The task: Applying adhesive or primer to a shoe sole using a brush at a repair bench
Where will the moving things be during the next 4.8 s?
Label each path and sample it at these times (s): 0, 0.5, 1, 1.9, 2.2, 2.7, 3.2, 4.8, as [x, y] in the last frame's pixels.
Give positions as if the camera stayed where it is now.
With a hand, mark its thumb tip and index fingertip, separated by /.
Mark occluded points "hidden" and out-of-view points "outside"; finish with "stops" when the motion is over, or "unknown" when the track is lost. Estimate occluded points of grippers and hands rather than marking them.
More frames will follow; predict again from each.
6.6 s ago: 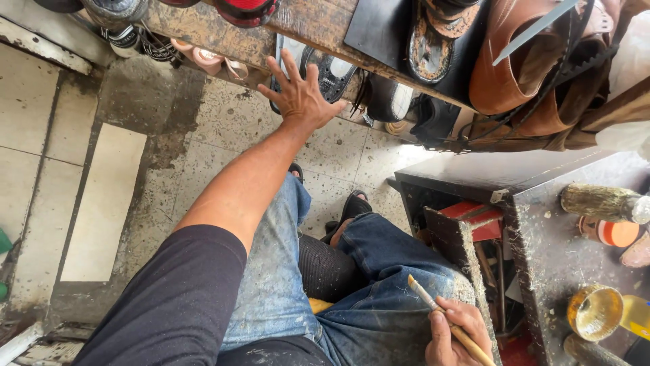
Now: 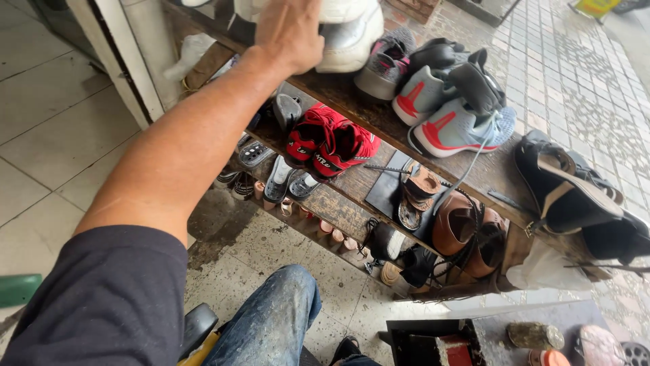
dark glue-crusted squeeze bottle: hidden hidden hidden outside outside outside outside [571, 334]
left hand: [315, 32]/outside [333, 107]/[327, 73] [331, 220]/[309, 169] outside outside outside outside outside

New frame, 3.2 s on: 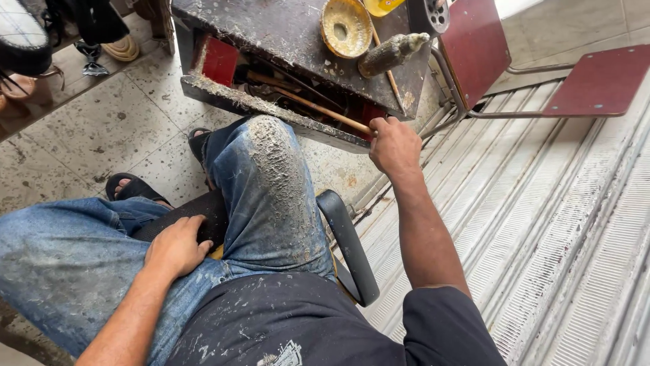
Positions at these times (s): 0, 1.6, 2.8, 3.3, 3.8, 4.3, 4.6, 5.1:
wooden-handled brush: [330, 113] [314, 99] stops
orange jar lid: outside outside [275, 23] [283, 38] [288, 32] [274, 37] stops
small white-rimmed jar: outside outside [267, 36] [276, 47] [276, 39] [269, 54] stops
dark glue-crusted squeeze bottle: [391, 55] outside outside outside hidden hidden hidden hidden
left hand: [208, 244]/[203, 219] [204, 235]/[193, 212] [268, 74]/[241, 5] [280, 43]/outside [298, 38]/outside [292, 78]/outside [233, 111]/[236, 11] [233, 85]/[234, 16]
right hand: [377, 139]/[373, 132] outside [261, 28]/[284, 5] [271, 45]/[274, 10] [266, 39]/[287, 17] [315, 145]/[323, 93] [330, 146]/[342, 89] [337, 114]/[350, 95]

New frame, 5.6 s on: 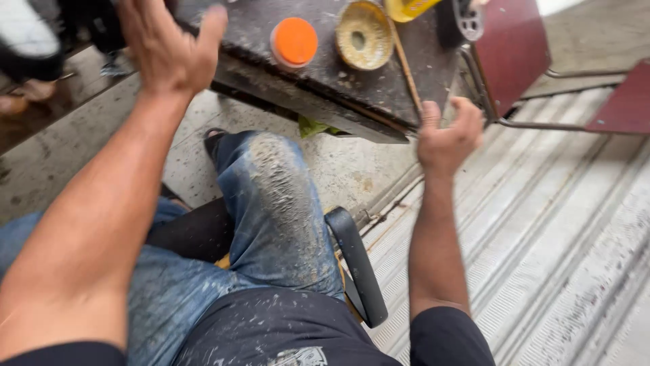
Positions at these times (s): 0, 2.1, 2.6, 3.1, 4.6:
orange jar lid: [296, 41] [296, 41] [296, 41] [296, 41] [307, 106]
small white-rimmed jar: [288, 56] [288, 56] [288, 56] [288, 56] [282, 101]
small dark work table: [340, 41] [342, 63] [339, 48] [298, 46] [298, 46]
right hand: [426, 105]/[447, 102] [417, 122]/[419, 122] [422, 104]/[425, 104] [409, 135]/[427, 121] [300, 125]/[282, 103]

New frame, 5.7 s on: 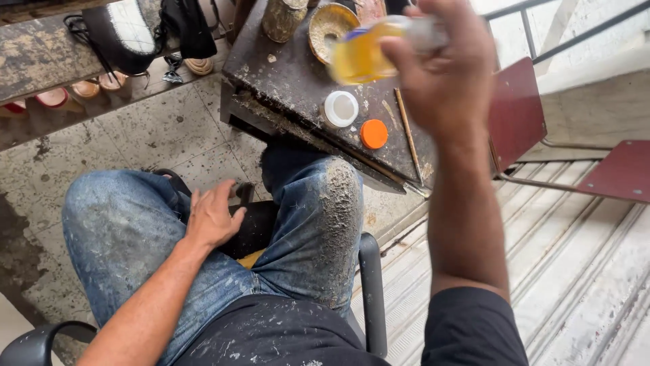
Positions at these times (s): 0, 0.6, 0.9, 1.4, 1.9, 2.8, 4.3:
plastic bottle of yellow liquid: [381, 49] [278, 61] [278, 61] [278, 61] [278, 61] [278, 61] hidden
dark shoe sole with round holes: [460, 75] [460, 75] [460, 75] [460, 75] [460, 75] [477, 78] [133, 319]
pink sandal upper with black straps: [502, 36] [502, 36] [468, 37] [478, 29] [413, 27] [393, 61] hidden
left hand: [243, 210]/[232, 180] [243, 221]/[239, 195] [244, 219]/[238, 194] [242, 216]/[236, 191] [243, 215]/[236, 191] [244, 211]/[237, 188] [101, 338]/[145, 267]
right hand: [384, 39]/[412, 12] [311, 61]/[351, 21] [458, 55]/[501, 39] [475, 57]/[509, 50] [407, 69]/[442, 60] [476, 91]/[494, 93] [416, 224]/[420, 222]

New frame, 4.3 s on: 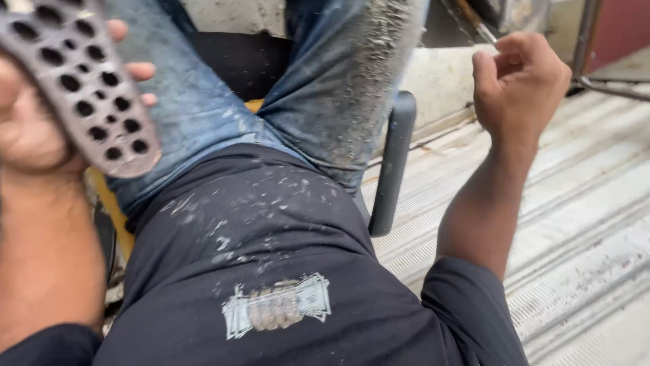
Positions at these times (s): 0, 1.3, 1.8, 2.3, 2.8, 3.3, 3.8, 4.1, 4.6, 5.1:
wooden-handled brush: [469, 15] outside outside outside outside outside outside outside outside [383, 120]
dark shoe sole with round holes: [81, 86] [217, 10] [220, 3] [214, 5] outside [196, 17] outside [176, 5] [160, 33] [26, 59]
left hand: [11, 67]/[94, 21] [181, 40]/outside [191, 50]/outside [188, 57]/[219, 3] [214, 27]/outside [175, 59]/outside [199, 52]/outside [160, 60]/outside [152, 84]/[187, 21] [124, 80]/[153, 1]
right hand: [484, 59]/[492, 55] [505, 33]/[505, 52] [499, 44]/[499, 48] [501, 48]/[494, 54] [483, 44]/[498, 24] [419, 13]/outside [479, 56]/[484, 44] [606, 76]/[631, 69] outside [491, 114]/[501, 108]

